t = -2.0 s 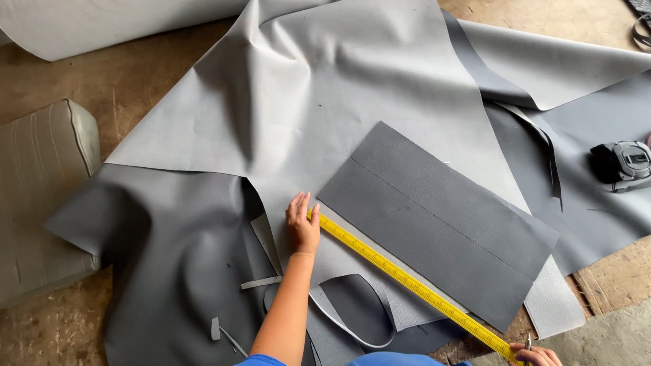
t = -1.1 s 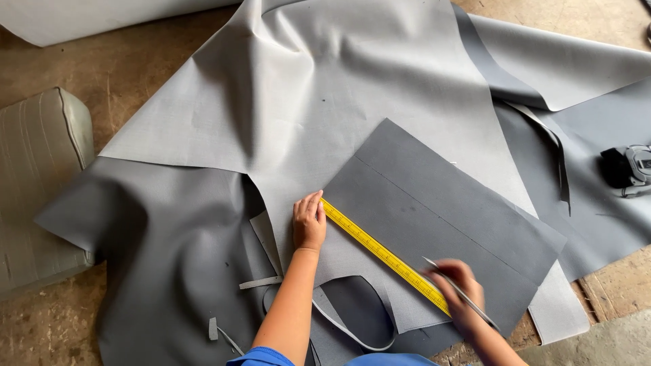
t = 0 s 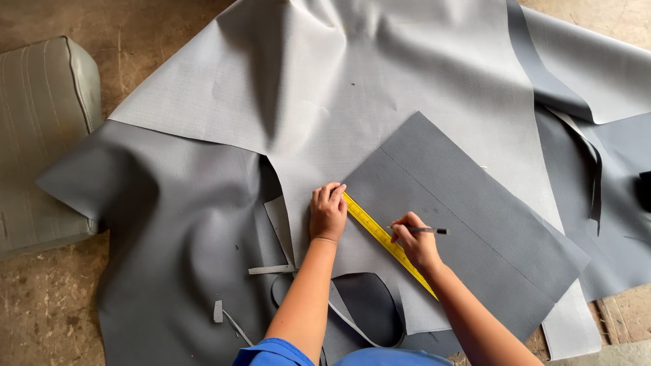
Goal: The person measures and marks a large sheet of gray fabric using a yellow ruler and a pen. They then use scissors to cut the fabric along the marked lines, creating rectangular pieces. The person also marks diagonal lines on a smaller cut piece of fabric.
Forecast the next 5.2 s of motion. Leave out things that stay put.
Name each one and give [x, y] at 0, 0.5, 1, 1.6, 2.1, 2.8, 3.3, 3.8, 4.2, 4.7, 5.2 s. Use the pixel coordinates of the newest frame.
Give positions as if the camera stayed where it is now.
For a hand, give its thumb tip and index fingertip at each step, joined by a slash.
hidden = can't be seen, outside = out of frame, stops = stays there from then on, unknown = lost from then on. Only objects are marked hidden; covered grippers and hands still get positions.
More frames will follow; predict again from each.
long yellow ruler: [425, 286] [403, 262] [443, 304] [453, 312] [461, 317] [479, 332] [595, 219] [526, 236] [491, 272] [505, 267] [497, 261]
black and silver pen: [417, 230] [414, 238] [448, 262] [457, 266] [485, 301] outside outside [609, 281] [585, 302] [587, 305] [583, 298]
dark gray rectangular fabric piece: [464, 223] [464, 223] [464, 223] [464, 223] [464, 223] [464, 223] [452, 213] [443, 225] [447, 264] stops
left hand: [339, 195]/[345, 186] [339, 195]/[345, 186] [339, 195]/[345, 186] [339, 195]/[345, 187] [338, 195]/[346, 186] [339, 197]/[343, 186] outside/[535, 336] [523, 341]/[516, 339] [460, 325]/[451, 314] [392, 233]/[357, 216] [394, 231]/[360, 220]
right hand: [395, 226]/[391, 225] [398, 237]/[395, 235] [424, 256]/[420, 255] [433, 262]/[428, 263] [461, 292]/[458, 295] outside [641, 315]/outside [591, 278]/[595, 262] [566, 303]/[566, 278] [573, 294]/[568, 282] [569, 289]/[563, 275]

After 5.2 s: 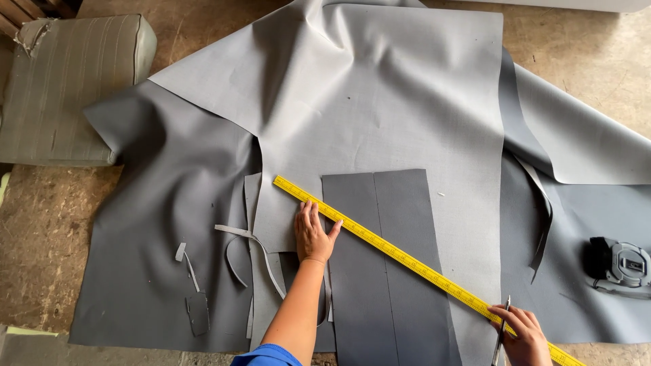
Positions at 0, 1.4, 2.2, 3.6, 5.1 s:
long yellow ruler: [425, 271] [385, 250] [404, 287] [393, 291] [411, 301]
black and silver pen: [501, 331] [348, 207] [431, 301] [383, 263] [423, 298]
left hand: [341, 219]/[314, 202] [342, 220]/[316, 203] [336, 244]/[316, 224] [340, 254]/[315, 235] [339, 255]/[318, 234]
right hand: [492, 321]/[489, 306] [338, 206]/[336, 204] [419, 304]/[419, 301] [369, 262]/[367, 253] [410, 301]/[408, 293]

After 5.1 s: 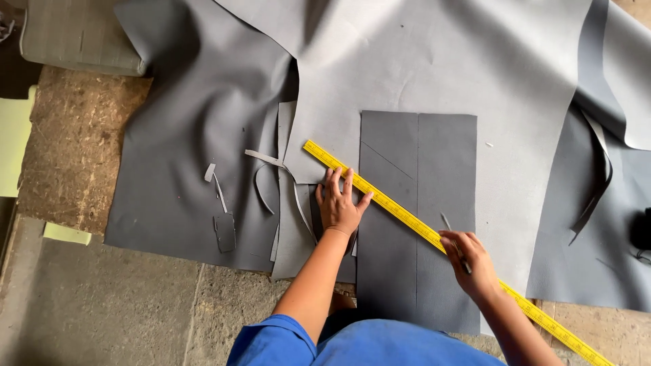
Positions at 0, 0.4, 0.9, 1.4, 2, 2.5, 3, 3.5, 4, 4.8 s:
long yellow ruler: [444, 245] [437, 286] [443, 283] [438, 281] [429, 280] [436, 283] [430, 317] [427, 312] [395, 288] [427, 313]
black and silver pen: [457, 244] [460, 301] [465, 298] [451, 278] [389, 228] [451, 294] [451, 325] [455, 324] [404, 282] [449, 317]
left hand: [372, 194]/[352, 170] [364, 233]/[346, 209] [368, 229]/[350, 206] [368, 229]/[347, 204] [371, 228]/[348, 204] [366, 233]/[351, 211] [364, 263]/[341, 238] stops
right hand: [443, 245]/[440, 238] [448, 302]/[450, 297] [452, 301]/[451, 294] [440, 277]/[435, 261] [381, 225]/[378, 227] [437, 300]/[439, 293] [436, 332]/[439, 325] [438, 333]/[443, 324] [399, 284]/[391, 275] [438, 309]/[430, 309]

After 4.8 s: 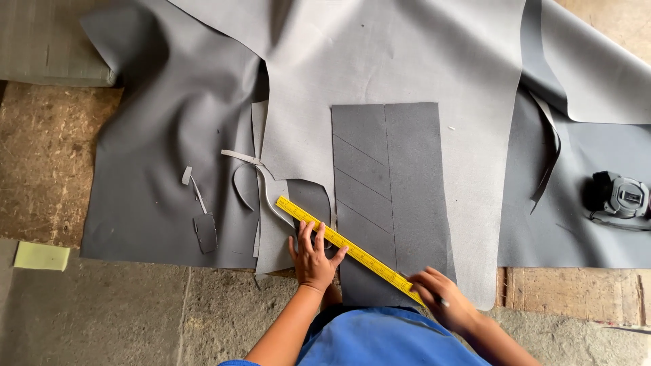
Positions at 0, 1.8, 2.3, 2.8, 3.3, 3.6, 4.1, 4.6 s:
long yellow ruler: [407, 289] [560, 220] [454, 224] [400, 227] [398, 225] [398, 219] [396, 215] [391, 209]
black and silver pen: [427, 290] outside [505, 285] [454, 276] [447, 280] [453, 275] [390, 166] [399, 188]
dark gray rectangular fabric piece: [392, 201] [489, 200] [446, 201] [426, 203] stops
left hand: [346, 245]/[322, 223] [389, 164]/[373, 148] [347, 195]/[335, 199] [375, 193]/[357, 161] stops
right hand: [416, 283]/[409, 285] [546, 348]/[573, 363] [475, 287]/[491, 284] [436, 283]/[444, 277] [428, 289]/[435, 285] [435, 283]/[441, 279] [386, 164]/[381, 161] [393, 184]/[389, 186]

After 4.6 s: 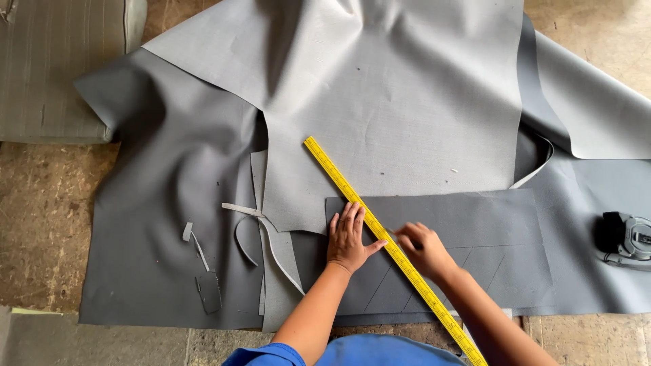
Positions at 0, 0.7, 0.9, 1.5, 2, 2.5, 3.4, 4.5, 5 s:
long yellow ruler: [401, 260] [444, 272] [446, 270] [444, 265] [440, 260] [467, 265] [474, 257] [514, 257] [510, 252]
black and silver pen: [408, 239] [477, 295] [477, 294] [448, 230] [450, 237] [511, 296] [473, 214] [569, 294] [552, 262]
left hand: [388, 242]/[364, 209] [423, 243]/[397, 206] [424, 243]/[398, 206] [424, 244]/[399, 210] [424, 243]/[399, 209] [446, 241]/[420, 206] [458, 246]/[433, 208] [489, 235]/[464, 199] [489, 234]/[463, 200]
right hand: [401, 236]/[397, 237] [464, 310]/[466, 304] [463, 309]/[465, 302] [445, 235]/[436, 222] [444, 232]/[433, 234] [496, 311]/[498, 305] [471, 209]/[456, 206] [556, 308]/[556, 301] [549, 267]/[544, 248]

